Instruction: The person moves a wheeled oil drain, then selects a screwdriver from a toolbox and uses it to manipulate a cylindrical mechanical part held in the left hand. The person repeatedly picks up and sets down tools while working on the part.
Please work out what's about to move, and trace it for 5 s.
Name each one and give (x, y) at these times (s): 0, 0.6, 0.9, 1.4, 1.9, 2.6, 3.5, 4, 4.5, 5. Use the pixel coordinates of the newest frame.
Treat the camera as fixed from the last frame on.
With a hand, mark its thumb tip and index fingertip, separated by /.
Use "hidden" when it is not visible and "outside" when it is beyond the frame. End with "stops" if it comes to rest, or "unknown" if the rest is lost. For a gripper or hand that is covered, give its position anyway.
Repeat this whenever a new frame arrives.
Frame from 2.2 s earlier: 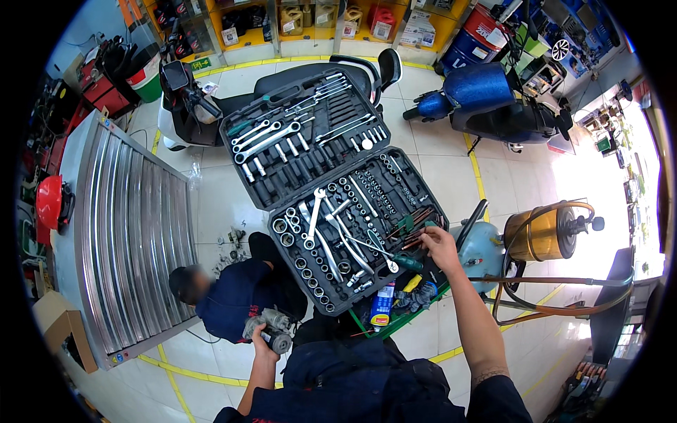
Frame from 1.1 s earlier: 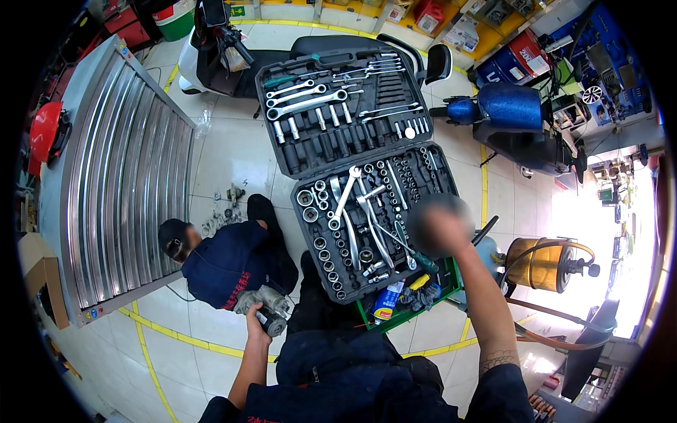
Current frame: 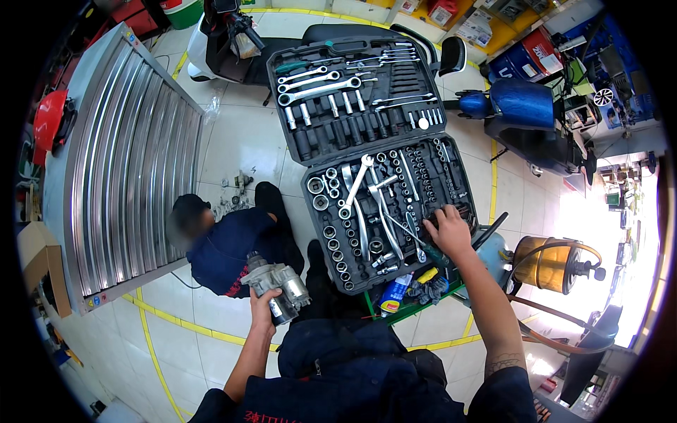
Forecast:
grey metal starter motor: (277, 289) (281, 285) (280, 286) (280, 286) (282, 275) (326, 246) (333, 254) (335, 256) (332, 256) (327, 256)
green-handled screwdriver bunched with a slim wrench: (417, 241) (417, 241) (417, 241) (417, 241) (417, 241) (417, 241) (417, 241) (417, 241) (407, 243) (448, 224)
left hand: (277, 292)/(263, 274) (281, 290)/(267, 275) (281, 289)/(266, 273) (280, 290)/(266, 274) (287, 284)/(267, 257) (336, 256)/(314, 229) (344, 277)/(327, 242) (345, 278)/(327, 244) (341, 276)/(325, 249) (324, 274)/(303, 261)
right hand: (426, 223)/(437, 219) (421, 218)/(435, 217) (422, 215)/(436, 212) (423, 220)/(437, 215) (419, 216)/(433, 210) (416, 253)/(425, 243) (420, 221)/(426, 215) (414, 217)/(420, 211) (407, 261)/(414, 253) (438, 235)/(443, 236)

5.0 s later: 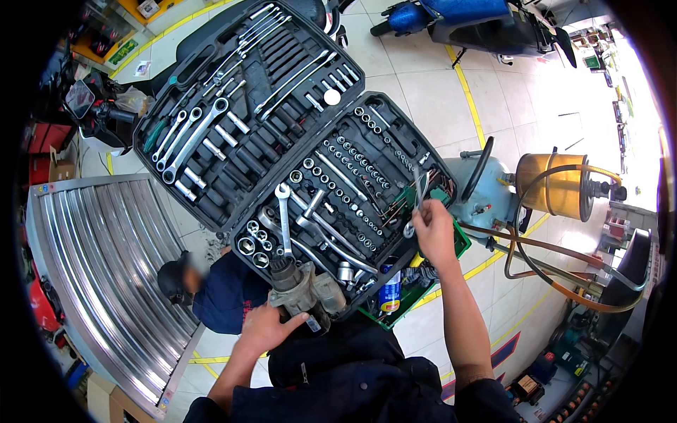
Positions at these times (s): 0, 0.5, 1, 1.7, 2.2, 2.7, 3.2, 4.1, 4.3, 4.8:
small dark bit socket: hidden hidden hidden hidden hidden hidden (386, 250) (355, 296) (350, 296) (340, 294)
left hand: (304, 317)/(283, 305) (296, 321)/(272, 316) (299, 317)/(278, 319) (298, 318)/(287, 304) (299, 316)/(286, 308) (303, 311)/(291, 297) (303, 312)/(290, 299) (304, 298)/(297, 285) (307, 293)/(307, 284) (288, 275)/(316, 280)
right hand: (413, 215)/(420, 213) (416, 204)/(424, 190) (386, 255)/(387, 242) (390, 258)/(390, 250) (389, 258)/(387, 252) (389, 257)/(385, 252) (389, 255)/(387, 251) (364, 303)/(359, 293) (362, 309)/(355, 298) (348, 305)/(348, 294)

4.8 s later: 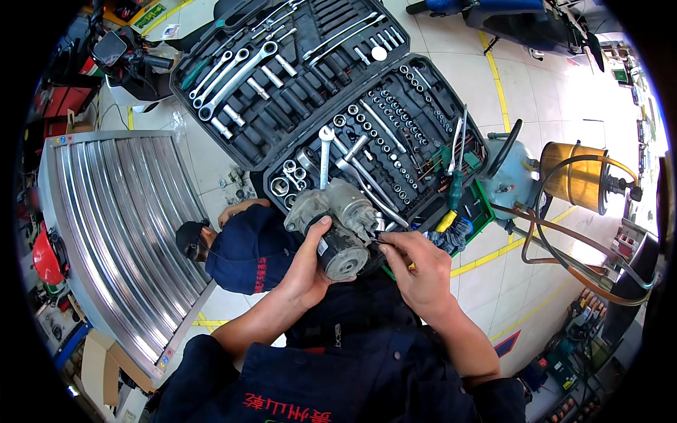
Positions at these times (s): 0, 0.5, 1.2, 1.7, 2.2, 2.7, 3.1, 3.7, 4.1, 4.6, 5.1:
grey metal starter motor: (333, 229) (334, 227) (327, 252) (356, 269) (360, 271) (340, 241) (335, 231) (325, 228) stops
small dark bit socket: (377, 237) (380, 229) (401, 283) (412, 298) (406, 283) (401, 272) (414, 242) (421, 217) (422, 194) (422, 200) hidden
left hand: (322, 217)/(348, 227) (321, 214)/(348, 223) (342, 297)/(323, 232) (351, 300)/(332, 239) (351, 296)/(338, 240) (340, 269)/(315, 224) (337, 257)/(311, 224) (335, 254)/(306, 232) stops
right hand: (383, 249)/(385, 237) (381, 238)/(388, 227) (406, 290)/(411, 277) (410, 307)/(413, 297) (405, 298)/(410, 288) (408, 278)/(411, 272) (417, 243)/(418, 242) (421, 219)/(423, 205) (425, 200)/(427, 194) (424, 202)/(424, 197) (427, 206)/(426, 201)

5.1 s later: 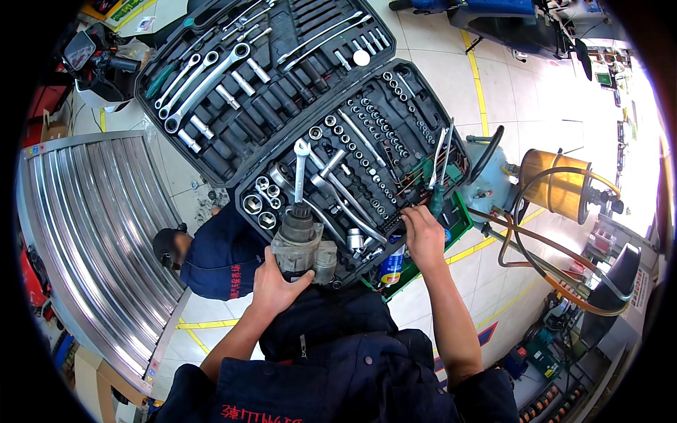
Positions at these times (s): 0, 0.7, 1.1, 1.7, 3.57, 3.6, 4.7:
right hand: (405, 218)/(404, 213) (406, 221)/(402, 214) (401, 218)/(399, 209) (397, 215)/(399, 208) (364, 118)/(371, 117) (364, 117)/(370, 117) (326, 249)/(333, 238)

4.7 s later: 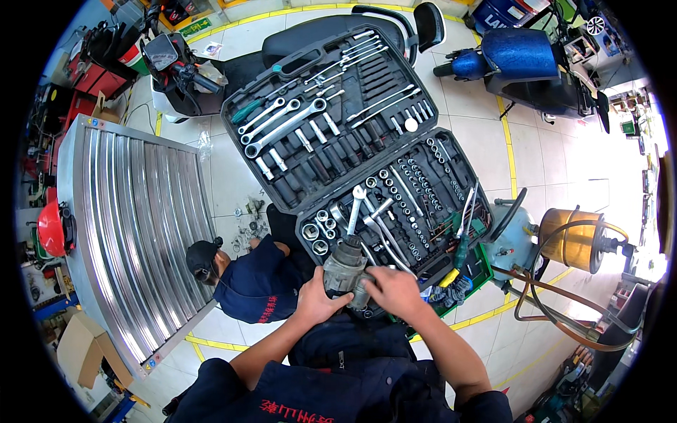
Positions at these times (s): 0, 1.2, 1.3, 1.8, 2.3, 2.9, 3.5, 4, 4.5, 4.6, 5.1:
grey metal starter motor: (346, 274) (344, 272) (345, 271) (345, 270) (344, 272) (347, 277) (351, 277) (353, 278) (341, 272) (343, 278) (349, 332)
small round white cap: (410, 125) (410, 125) (410, 125) (410, 125) (410, 125) (417, 134) (424, 144) (423, 164) stops
slim chrome deep socket: hidden hidden hidden hidden hidden hidden (423, 113) (421, 118) (414, 113) (416, 115) (424, 298)
left hand: (349, 296)/(327, 270) (350, 293)/(326, 272) (350, 293)/(326, 272) (349, 293)/(325, 271) (350, 294)/(326, 272) (352, 297)/(328, 277) (354, 298)/(329, 275) (356, 300)/(331, 277) (348, 296)/(325, 271) (347, 306)/(324, 275) (359, 357)/(345, 321)
right hand: (364, 280)/(371, 272) (358, 283)/(366, 268) (358, 283)/(366, 268) (358, 283)/(366, 269) (359, 285)/(366, 270) (409, 131)/(419, 127) (424, 134)/(431, 145) (413, 130)/(420, 130) (409, 115)/(417, 119) (413, 120)/(419, 124) (426, 300)/(418, 294)

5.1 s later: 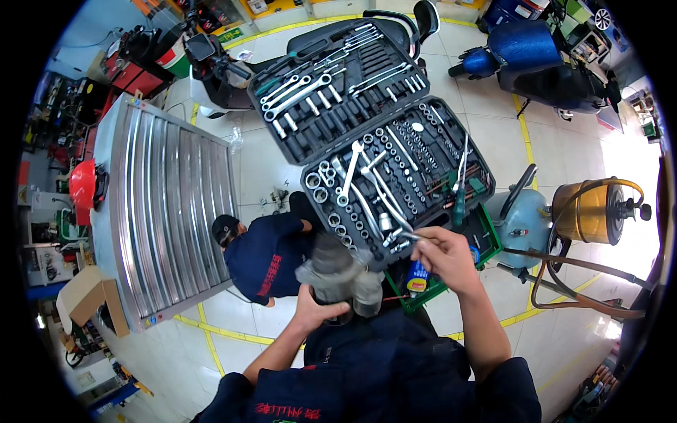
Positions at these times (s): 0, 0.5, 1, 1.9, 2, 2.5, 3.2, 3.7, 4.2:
grey metal starter motor: (338, 277) (289, 328) (265, 377) (282, 352) (294, 344) (330, 332) (339, 332) stops
slim chrome deep socket: (414, 237) (348, 388) (303, 413) (301, 377) (310, 369) (364, 324) hidden hidden hidden
left hand: (346, 305)/(336, 267) (266, 335)/(286, 310) (254, 386)/(263, 363) (273, 354)/(282, 344) (281, 346)/(292, 336) (311, 336)/(329, 322) (321, 337)/(336, 323) stops
right hand: (418, 244)/(410, 238) (355, 382)/(347, 375) (312, 409)/(305, 404) (312, 377)/(310, 370) (319, 368)/(318, 361) (367, 325)/(369, 321) (365, 349)/(382, 343) stops

